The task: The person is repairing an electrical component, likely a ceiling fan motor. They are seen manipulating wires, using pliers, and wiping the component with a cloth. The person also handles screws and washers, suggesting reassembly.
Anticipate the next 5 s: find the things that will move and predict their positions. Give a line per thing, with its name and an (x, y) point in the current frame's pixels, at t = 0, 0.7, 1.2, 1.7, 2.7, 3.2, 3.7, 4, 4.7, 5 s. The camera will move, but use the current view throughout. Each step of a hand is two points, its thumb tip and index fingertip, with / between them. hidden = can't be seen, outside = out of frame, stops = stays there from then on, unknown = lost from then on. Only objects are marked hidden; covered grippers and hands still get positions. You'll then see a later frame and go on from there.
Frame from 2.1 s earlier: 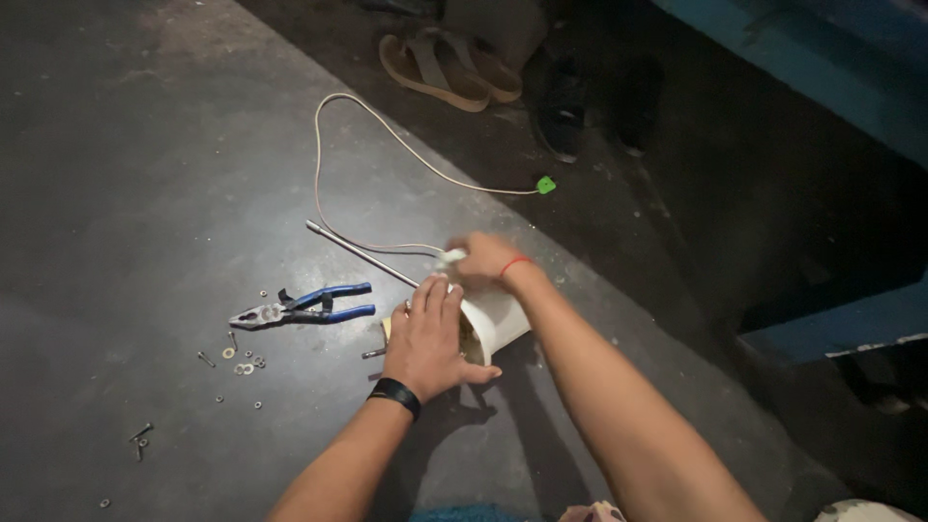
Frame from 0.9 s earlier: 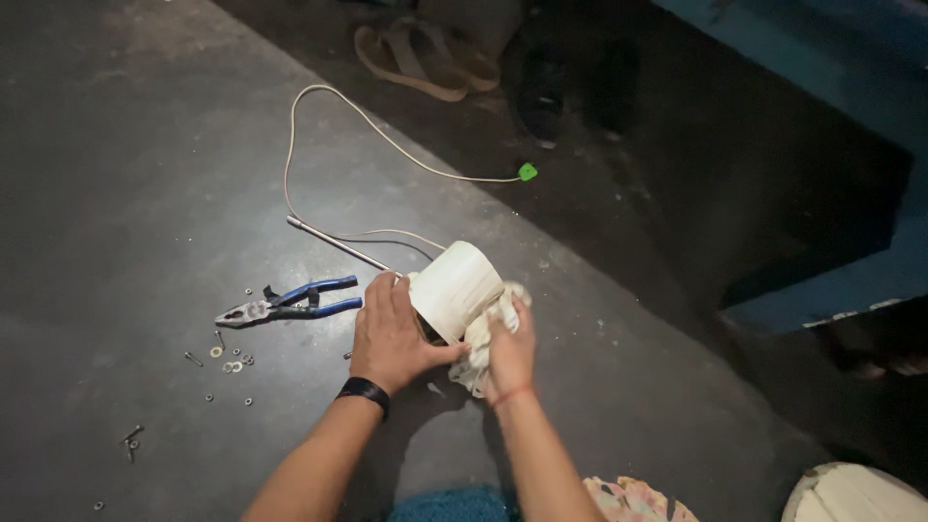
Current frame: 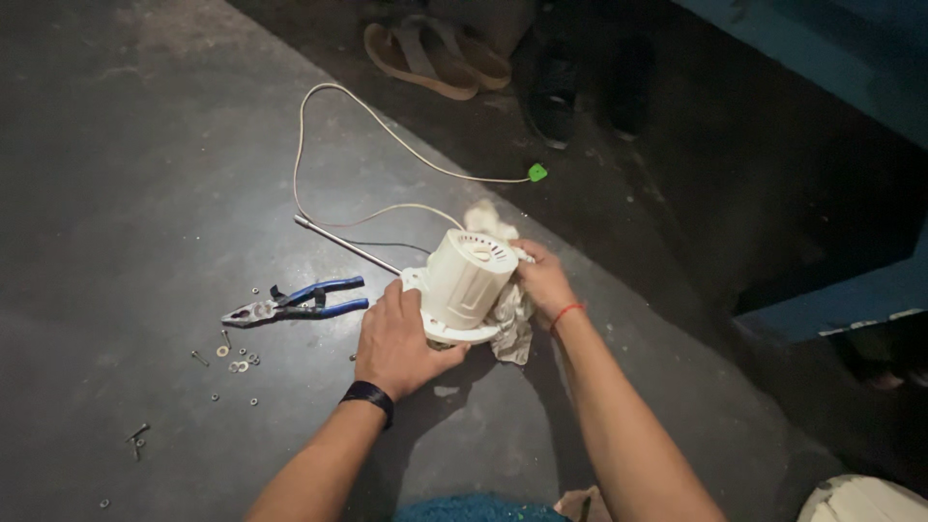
white plastic motor housing: (465, 286) (461, 303) (464, 303) (463, 303) (441, 323) (451, 316) (449, 315) (454, 314) (459, 297) (455, 306)
off-white cloth rag: (509, 294) (468, 253) (518, 302) (503, 362) (480, 290) (453, 308) (470, 298) (451, 282) (493, 285) (479, 291)
left hand: (465, 349)/(417, 289) (459, 363)/(420, 293) (459, 363)/(418, 293) (458, 365)/(418, 299) (465, 362)/(421, 312) (464, 369)/(423, 311) (467, 361)/(427, 294) (464, 357)/(427, 290) (466, 352)/(424, 292) (458, 355)/(420, 296)
right hand: (508, 259)/(500, 247) (500, 282)/(485, 256) (504, 275)/(494, 266) (514, 341)/(509, 313) (407, 280)/(403, 261) (432, 270)/(413, 252) (420, 306)/(398, 276) (471, 295)/(445, 281) (414, 290)/(412, 288) (482, 349)/(478, 305)

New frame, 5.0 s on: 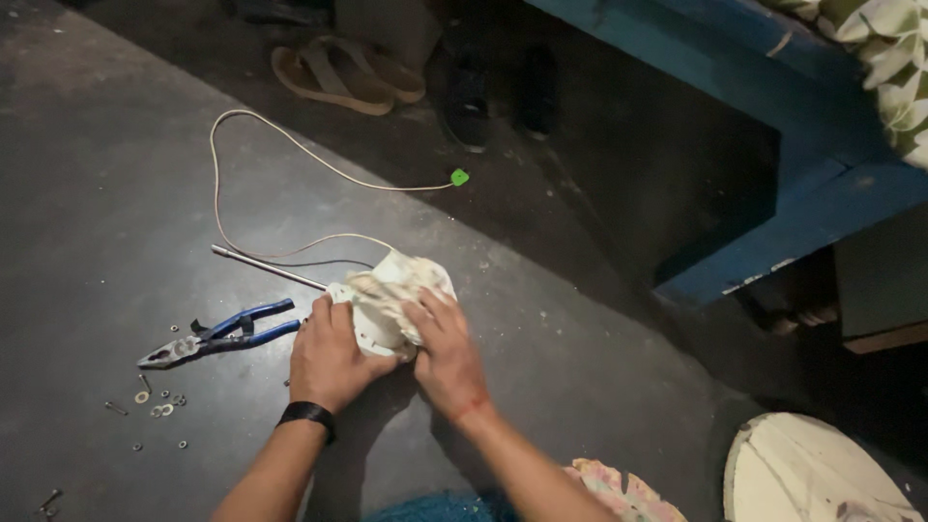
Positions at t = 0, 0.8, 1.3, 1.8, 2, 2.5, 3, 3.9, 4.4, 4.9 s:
off-white cloth rag: (405, 293) (437, 316) (452, 281) (430, 275) (426, 275) (417, 275) (437, 261) (438, 316) (433, 312) (459, 280)
right hand: (415, 349)/(404, 306) (432, 274)/(408, 279) (453, 288)/(450, 263) (425, 259)/(426, 234) (419, 263)/(423, 229) (420, 267)/(418, 222) (449, 244)/(438, 217) (382, 291)/(414, 266) (382, 291)/(416, 267) (371, 282)/(396, 250)

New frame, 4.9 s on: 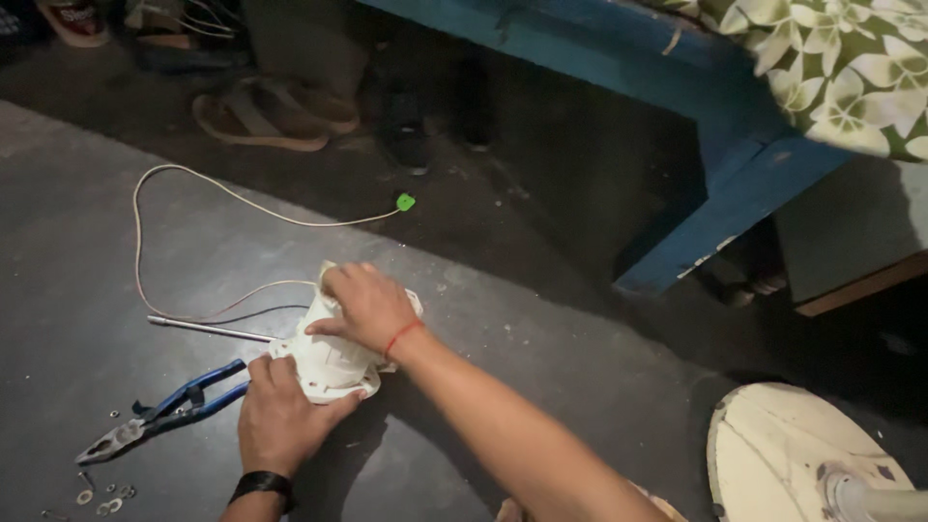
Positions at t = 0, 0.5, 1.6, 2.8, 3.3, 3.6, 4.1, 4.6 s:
off-white cloth rag: (403, 312) (353, 309) (411, 324) (274, 335) (335, 327) (334, 332) (342, 345) (397, 362)
left hand: (359, 396)/(291, 367) (356, 397)/(287, 355) (359, 398)/(293, 369) (345, 393)/(284, 354) (329, 382)/(300, 363) (338, 389)/(304, 368) (323, 383)/(283, 328) (351, 407)/(285, 342)
right hand: (309, 331)/(331, 293) (308, 376)/(309, 368) (426, 311)/(430, 292) (287, 320)/(290, 293) (253, 349)/(263, 337) (250, 346)/(264, 342) (329, 385)/(329, 360) (387, 366)/(389, 350)

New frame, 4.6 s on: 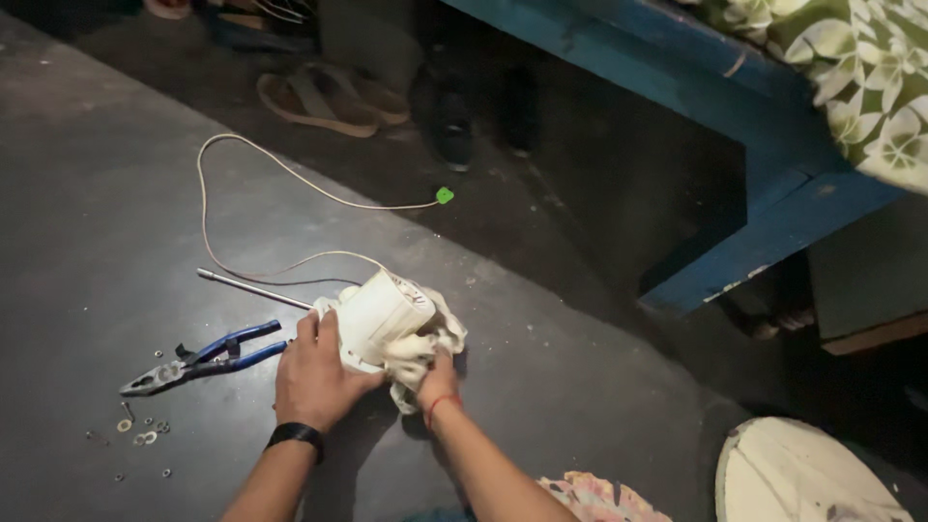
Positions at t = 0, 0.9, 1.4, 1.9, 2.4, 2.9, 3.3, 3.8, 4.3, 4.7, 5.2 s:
white plastic motor housing: (377, 319) (376, 327) (374, 327) (383, 323) (396, 322) (416, 332) (398, 387) (374, 405) (408, 386) (416, 377) (416, 374)
cream metal fan motor: hidden hidden hidden (330, 371) (331, 367) (331, 349) (361, 339) (356, 345) (354, 334) stops
off-white cloth rag: (425, 345) (451, 357) (473, 335) stops
left hand: (380, 378)/(328, 310) (384, 382)/(334, 317) (390, 383)/(327, 308) (331, 428)/(299, 314) (321, 418)/(306, 343) (317, 402)/(316, 330) (355, 361)/(335, 303) (367, 359)/(328, 311) (361, 344)/(323, 302) stops
right hand: (413, 349)/(416, 335) (465, 336)/(448, 320) (374, 309)/(390, 270) (386, 295)/(392, 289) (407, 287)/(400, 297) (450, 298)/(420, 312) (440, 329)/(424, 354) (410, 343)/(401, 329) (448, 374)/(419, 350) (462, 363)/(425, 354) (448, 350)/(451, 324)

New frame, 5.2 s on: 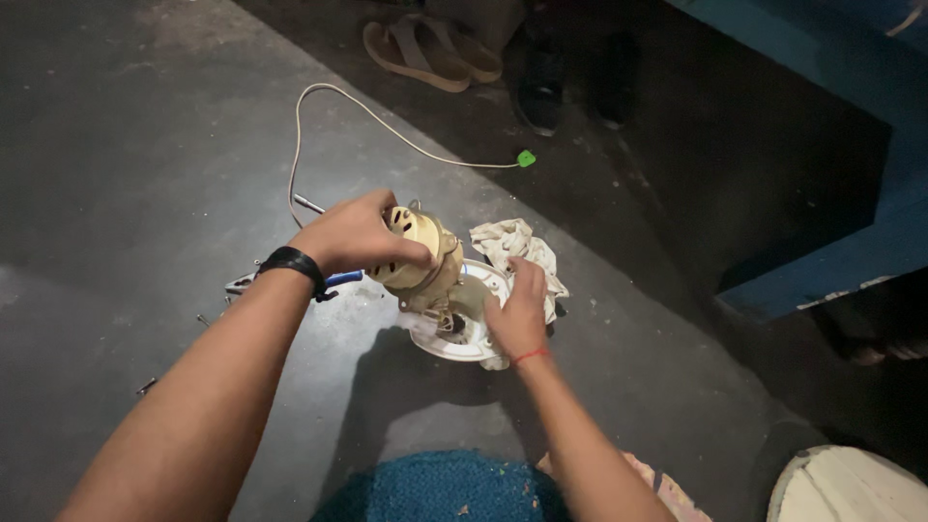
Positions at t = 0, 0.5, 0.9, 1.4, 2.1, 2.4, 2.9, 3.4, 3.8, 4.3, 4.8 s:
white plastic motor housing: (464, 315) (441, 320) (447, 313) (450, 312) (441, 316) (442, 316) (447, 316) (453, 321) (454, 323) (450, 323) (445, 324)
cream metal fan motor: (415, 255) (413, 257) (411, 256) (419, 250) (435, 264) (433, 278) (442, 293) (450, 298) stops
left hand: (423, 258)/(394, 221) (421, 261)/(390, 223) (420, 259)/(386, 227) (426, 250)/(391, 227) (446, 274)/(416, 234) (448, 288)/(419, 247) (457, 314)/(439, 265) (458, 312)/(452, 275) (448, 324)/(468, 280) (444, 323)/(461, 283) (442, 322)/(461, 284)
right hand: (498, 298)/(505, 274) (420, 342)/(435, 303) (426, 336)/(424, 320) (424, 334)/(430, 320) (430, 337)/(473, 298) (422, 357)/(495, 279) (425, 365)/(507, 272) (424, 365)/(511, 272) (423, 365)/(509, 269) (422, 364)/(497, 272) (421, 365)/(496, 273)

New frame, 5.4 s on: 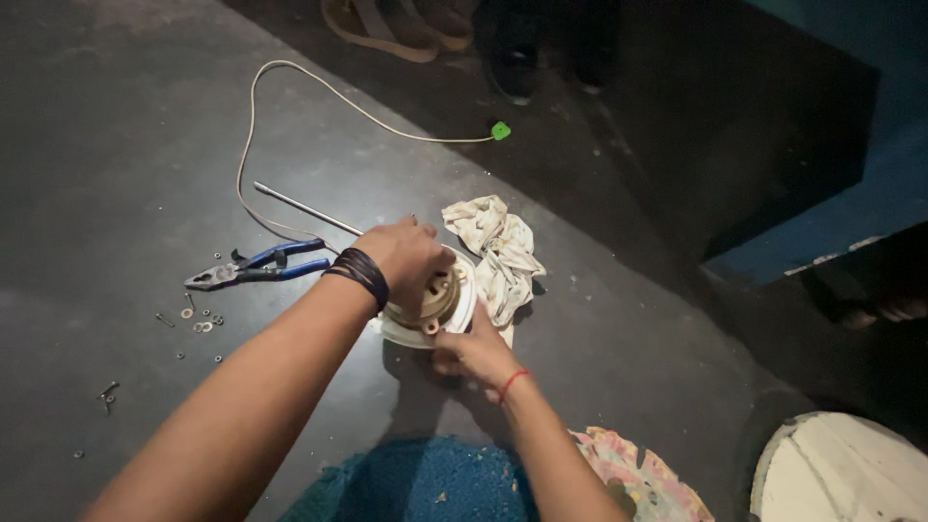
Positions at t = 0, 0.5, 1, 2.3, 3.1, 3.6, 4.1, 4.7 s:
white plastic motor housing: (434, 309) (425, 309) (415, 304) (399, 313) (400, 307) stops
cream metal fan motor: (426, 290) (424, 265) (420, 266) (402, 281) (397, 288) stops
left hand: (411, 316)/(438, 272) (409, 289)/(437, 244) (405, 291)/(433, 248) (386, 297)/(416, 254) (403, 309)/(397, 270) (391, 317)/(403, 275) (397, 320)/(402, 278) (406, 320)/(403, 273)
right hand: (424, 336)/(455, 291) (453, 317)/(449, 306) (445, 321)/(440, 302) (437, 320)/(429, 307) (420, 319)/(415, 301) (414, 331)/(413, 305) (424, 333)/(417, 308) (422, 326)/(449, 266)

